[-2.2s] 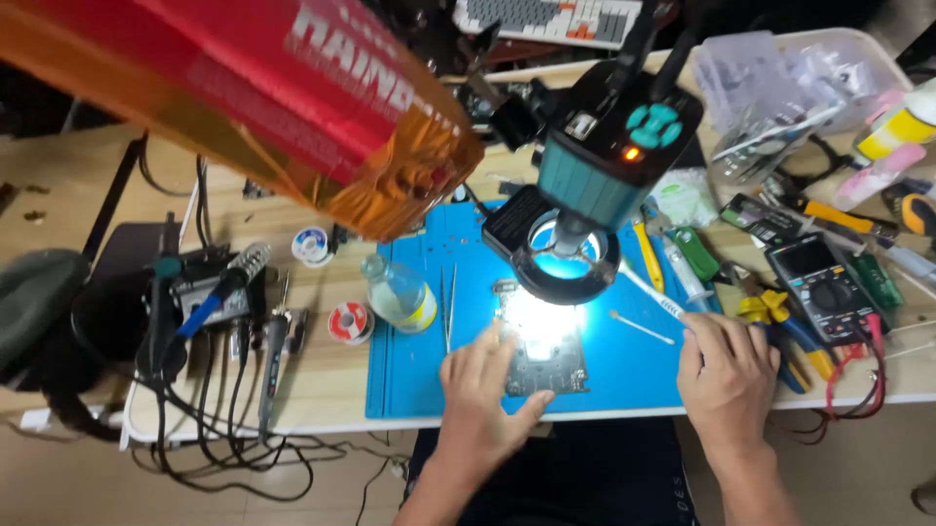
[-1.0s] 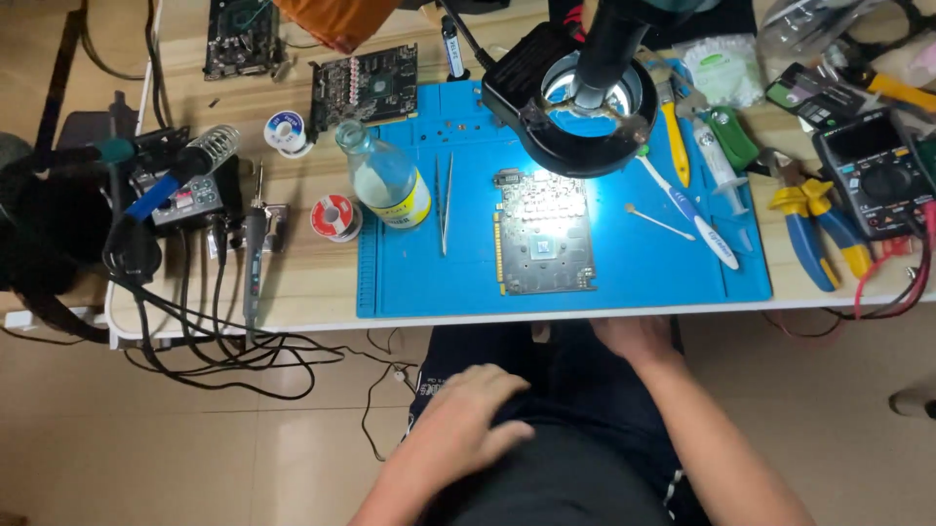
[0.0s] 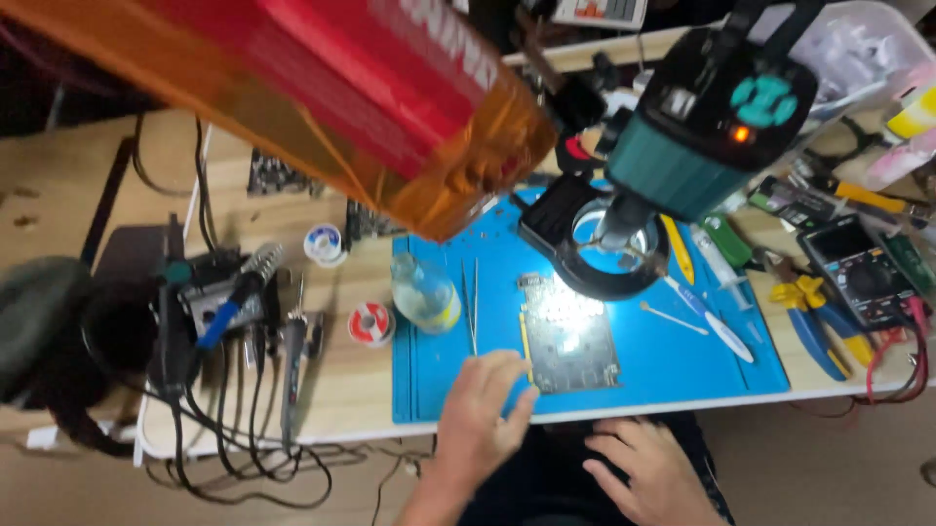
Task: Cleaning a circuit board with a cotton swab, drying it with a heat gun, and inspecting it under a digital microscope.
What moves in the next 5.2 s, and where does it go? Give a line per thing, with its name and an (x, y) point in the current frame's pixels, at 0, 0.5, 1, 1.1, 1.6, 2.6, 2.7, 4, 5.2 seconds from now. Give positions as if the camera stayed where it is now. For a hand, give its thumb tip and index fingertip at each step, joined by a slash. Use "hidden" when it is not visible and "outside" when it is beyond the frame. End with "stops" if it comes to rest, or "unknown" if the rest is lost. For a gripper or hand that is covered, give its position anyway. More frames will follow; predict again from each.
black heat gun: (174, 317) (174, 317) (174, 317) (174, 317) (174, 317) (168, 318) (166, 312) (552, 515) (748, 290)
left hand: (532, 387)/(524, 359) (541, 395)/(534, 361) (549, 381)/(526, 353) (547, 384)/(524, 355) (516, 486)/(493, 434) (184, 350)/(140, 359) (187, 349)/(151, 356) outside/(497, 524) (564, 404)/(536, 357)
right hand: (590, 461)/(590, 443) (631, 344)/(638, 362) (626, 346)/(630, 358) (623, 349)/(630, 362) (633, 340)/(631, 347) (631, 348)/(629, 340) (628, 348)/(627, 339) outside/(555, 517) (661, 308)/(675, 270)

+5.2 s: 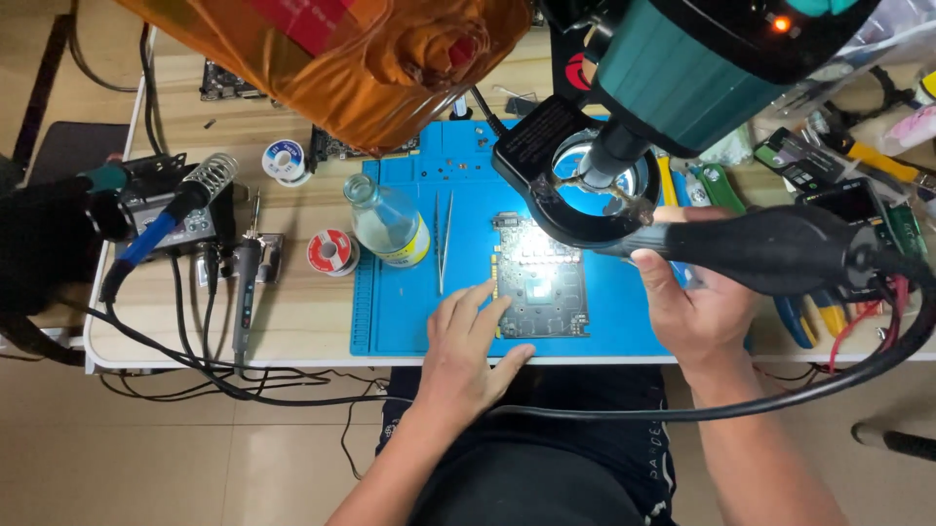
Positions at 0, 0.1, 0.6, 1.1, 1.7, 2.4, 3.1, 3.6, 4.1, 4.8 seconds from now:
black heat gun: (739, 245) (742, 249) (711, 269) (687, 276) (688, 262) (677, 259) (675, 256) (647, 345) (464, 393) (716, 326)
left hand: (530, 348)/(508, 299) (528, 346)/(507, 300) (524, 345)/(506, 303) (523, 343)/(505, 305) (522, 343)/(507, 307) (521, 342)/(505, 307) (520, 340)/(505, 308) (516, 353)/(510, 326) (471, 430)/(476, 389) (524, 465)/(522, 415)
right hand: (642, 257)/(665, 218) (641, 260)/(667, 219) (637, 274)/(656, 239) (622, 284)/(656, 250) (624, 271)/(644, 237) (617, 271)/(640, 244) (622, 265)/(645, 242) (601, 343)/(616, 297) (486, 472)/(491, 458) (660, 327)/(685, 282)

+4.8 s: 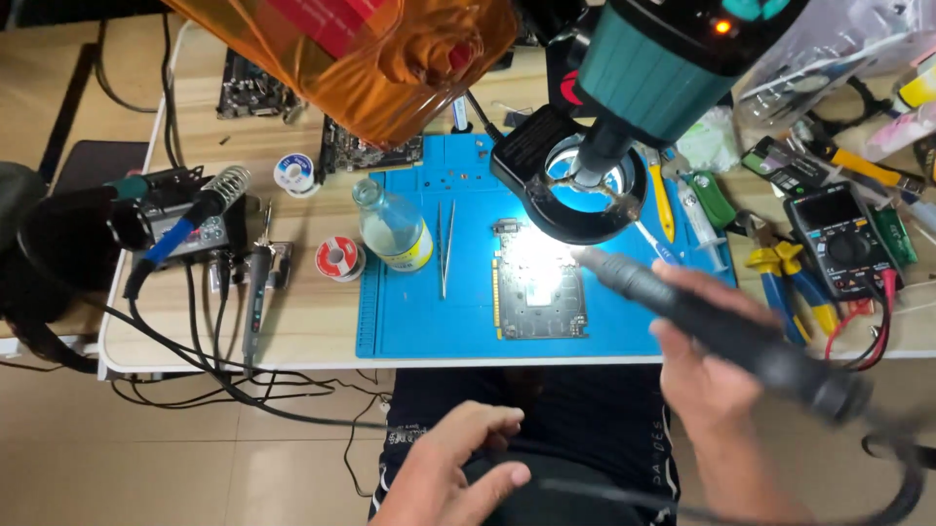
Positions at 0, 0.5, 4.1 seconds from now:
black heat gun: (709, 324) (699, 278) (99, 205)
left hand: (527, 462)/(525, 415) (508, 434)/(506, 393) (130, 248)/(107, 223)
right hand: (654, 324)/(677, 281) (631, 285)/(667, 250) unknown

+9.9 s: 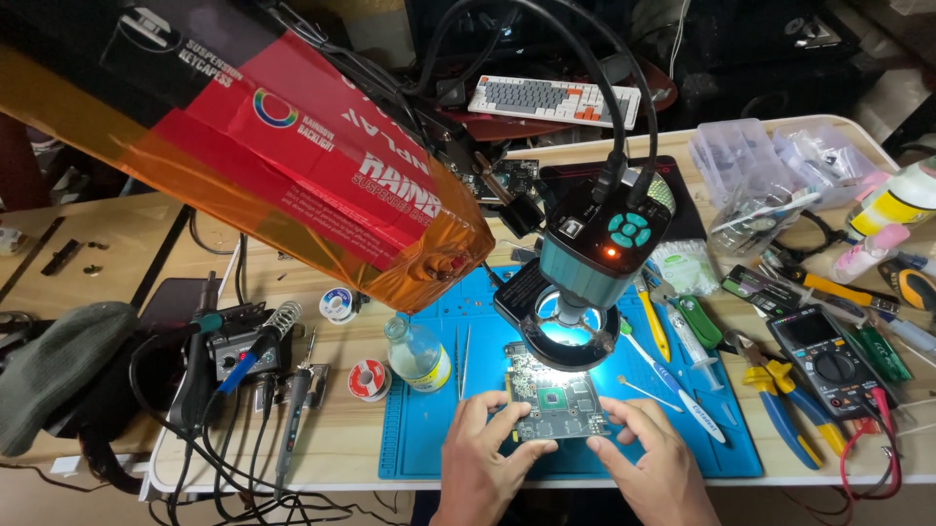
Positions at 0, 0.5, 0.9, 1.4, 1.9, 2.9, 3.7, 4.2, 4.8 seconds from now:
graphics card circuit board: (553, 392) (553, 398) (545, 405) (538, 407) (556, 404) (556, 397) (562, 389) (567, 387) (579, 388)
left hand: (552, 441)/(527, 405) (551, 452)/(525, 413) (537, 468)/(526, 419) (510, 453)/(517, 408) (543, 451)/(529, 416) (572, 438)/(539, 417) (576, 432)/(549, 408) (587, 428)/(559, 404) (585, 429)/(567, 403)
right hand: (596, 438)/(601, 398) (593, 448)/(601, 405) (577, 467)/(585, 418) (561, 477)/(562, 415) (578, 446)/(598, 394) (603, 417)/(587, 399) (609, 410)/(596, 388) (618, 409)/(605, 384) (636, 412)/(618, 385)

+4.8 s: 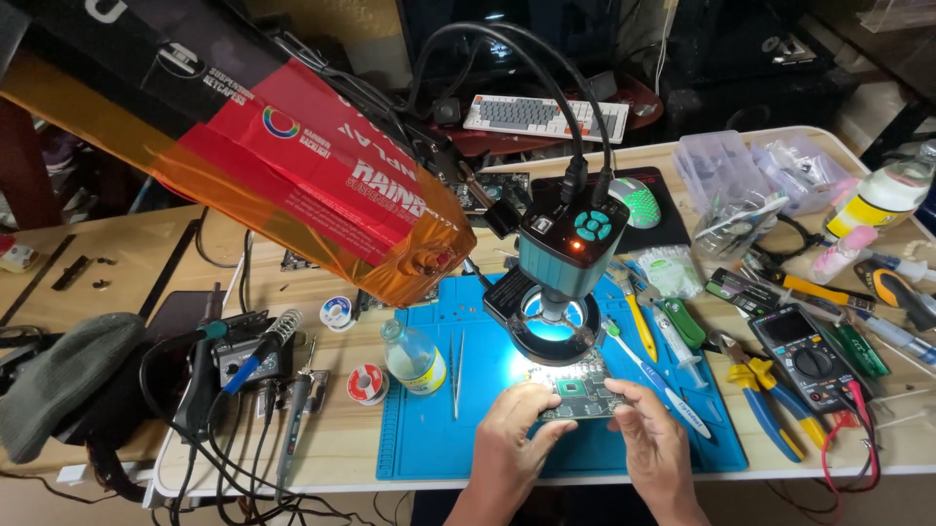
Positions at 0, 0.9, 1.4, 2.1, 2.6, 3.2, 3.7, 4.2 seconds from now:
left hand: (575, 424)/(559, 400) (563, 431)/(552, 405) (558, 431)/(549, 406) (560, 433)/(548, 409) (562, 432)/(549, 409) (553, 436)/(542, 406) (528, 430)/(543, 403) (537, 431)/(545, 407)
right hand: (624, 408)/(609, 385) (610, 409)/(597, 383) (605, 406)/(589, 382) (601, 406)/(588, 382) (606, 407)/(589, 381) (592, 414)/(588, 393) (588, 417)/(590, 398) (603, 421)/(596, 404)

